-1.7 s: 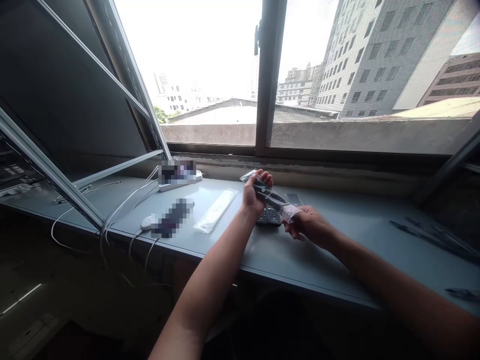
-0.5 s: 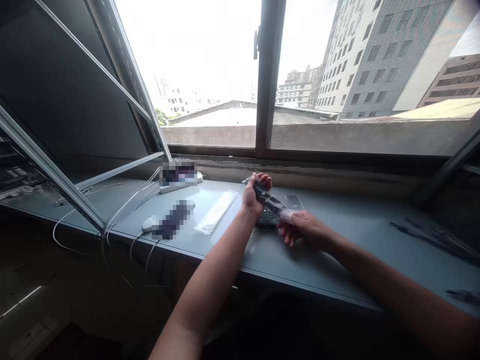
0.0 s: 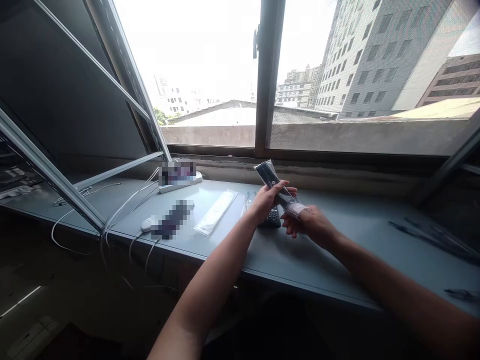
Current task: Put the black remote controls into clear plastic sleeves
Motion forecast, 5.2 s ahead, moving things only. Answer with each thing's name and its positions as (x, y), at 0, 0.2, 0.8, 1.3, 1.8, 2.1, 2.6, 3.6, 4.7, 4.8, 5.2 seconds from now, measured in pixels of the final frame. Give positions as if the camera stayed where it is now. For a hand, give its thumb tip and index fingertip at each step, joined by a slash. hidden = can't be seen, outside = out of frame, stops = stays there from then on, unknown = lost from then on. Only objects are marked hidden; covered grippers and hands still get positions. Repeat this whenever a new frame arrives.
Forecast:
black remote control: (278, 191) (277, 189) (276, 188) (275, 190) (270, 190) (278, 193) (277, 192) (285, 196) (288, 194) stops
clear plastic sleeve: (278, 191) (277, 189) (277, 189) (276, 191) (270, 189) (278, 193) (277, 192) (285, 194) (288, 192) stops
left hand: (285, 181)/(288, 183) (282, 180)/(286, 181) (279, 179)/(280, 179) (274, 177)/(275, 181) (261, 174)/(262, 176) (281, 179)/(280, 182) (279, 179)/(279, 183) (292, 188)/(292, 193) (293, 188)/(296, 195) stops
right hand: (285, 212)/(284, 220) (287, 212)/(284, 218) (287, 209)/(285, 216) (284, 206)/(283, 215) (299, 192)/(288, 197) (284, 204)/(280, 215) (282, 213)/(279, 224) (288, 212)/(282, 212) (294, 208)/(287, 208) stops

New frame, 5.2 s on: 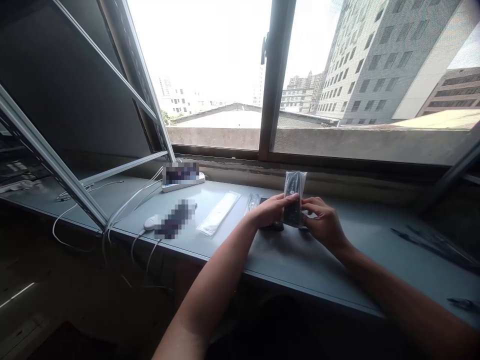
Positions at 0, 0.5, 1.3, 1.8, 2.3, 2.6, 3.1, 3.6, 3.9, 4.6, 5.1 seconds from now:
black remote control: (293, 200) (285, 190) (285, 194) (286, 198) (288, 205) (285, 210) (286, 212) stops
clear plastic sleeve: (293, 198) (285, 189) (285, 193) (286, 197) (287, 204) (286, 209) (286, 211) (286, 212) stops
left hand: (299, 195)/(302, 201) (292, 188)/(293, 189) (295, 195)/(293, 187) (291, 191)/(288, 197) (282, 198)/(279, 199) (281, 203)/(280, 205) (281, 204)/(282, 205) (281, 206)/(281, 206) (280, 202)/(277, 204) (260, 201)/(260, 200) (266, 196)/(264, 198)
right hand: (295, 211)/(292, 211) (300, 200)/(298, 201) (289, 209)/(290, 194) (290, 206)/(295, 188) (291, 209)/(286, 203) (287, 215)/(283, 207) (288, 215)/(283, 210) (288, 215)/(285, 214) stops

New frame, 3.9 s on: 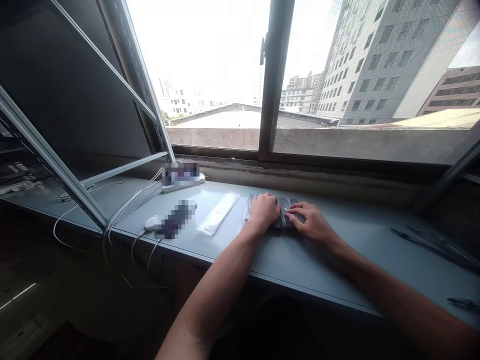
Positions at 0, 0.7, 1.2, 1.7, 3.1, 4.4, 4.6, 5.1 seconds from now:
clear plastic sleeve: hidden hidden hidden hidden (289, 194) (260, 185) stops
left hand: (280, 202)/(277, 204) (260, 202)/(260, 201) (266, 196)/(264, 198) (253, 192)/(244, 199) (291, 191)/(292, 179) (272, 181)/(273, 178) (275, 184)/(275, 181) (274, 185)/(271, 183)
right hand: (288, 215)/(285, 214) (288, 214)/(285, 215) (288, 214)/(285, 214) (286, 215)/(284, 215) (284, 217)/(284, 207) (295, 193)/(290, 192) (292, 195)/(286, 193) (290, 203)/(283, 194)

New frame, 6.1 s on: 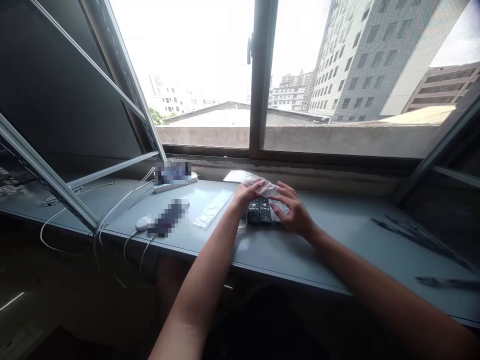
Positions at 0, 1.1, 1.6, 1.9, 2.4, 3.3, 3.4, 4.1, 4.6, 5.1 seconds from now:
left hand: (265, 180)/(264, 180) (252, 175)/(256, 178) (236, 177)/(243, 174) (235, 177)/(244, 175) (231, 175)/(243, 175) (252, 174)/(256, 176) (249, 173)/(251, 175) (237, 172)/(236, 174) (252, 172)/(254, 174) (253, 174)/(251, 176)
right hand: (272, 205)/(266, 198) (270, 207)/(264, 197) (269, 210)/(264, 189) (268, 212)/(264, 187) (268, 213)/(264, 188) (269, 212)/(264, 189) (269, 212)/(263, 190) (267, 213)/(261, 193) (266, 214)/(262, 192) (266, 214)/(258, 197)

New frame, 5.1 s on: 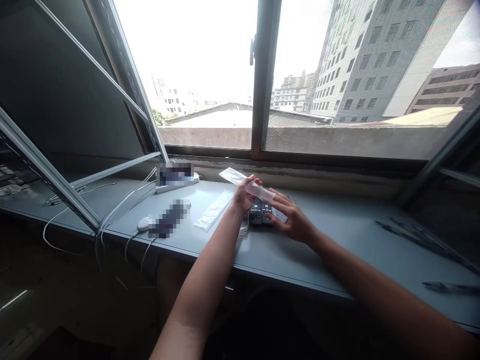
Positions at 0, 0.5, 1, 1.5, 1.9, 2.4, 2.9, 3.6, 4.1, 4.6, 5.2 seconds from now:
clear plastic sleeve: (253, 188) (256, 187) (239, 184) stops
black remote control: (267, 213) (267, 213) (267, 213) (267, 213) (268, 211) (274, 203) (279, 199) (282, 198) (289, 195) stops
left hand: (255, 176)/(253, 177) (263, 179)/(263, 181) (248, 175)/(247, 177) stops
right hand: (268, 216)/(260, 199) (267, 216)/(260, 199) (262, 232)/(257, 208) (265, 230)/(258, 212) (267, 221)/(260, 211) (276, 206)/(270, 203) (279, 197)/(279, 202) (277, 211)/(272, 197) (290, 190)/(281, 191) stops

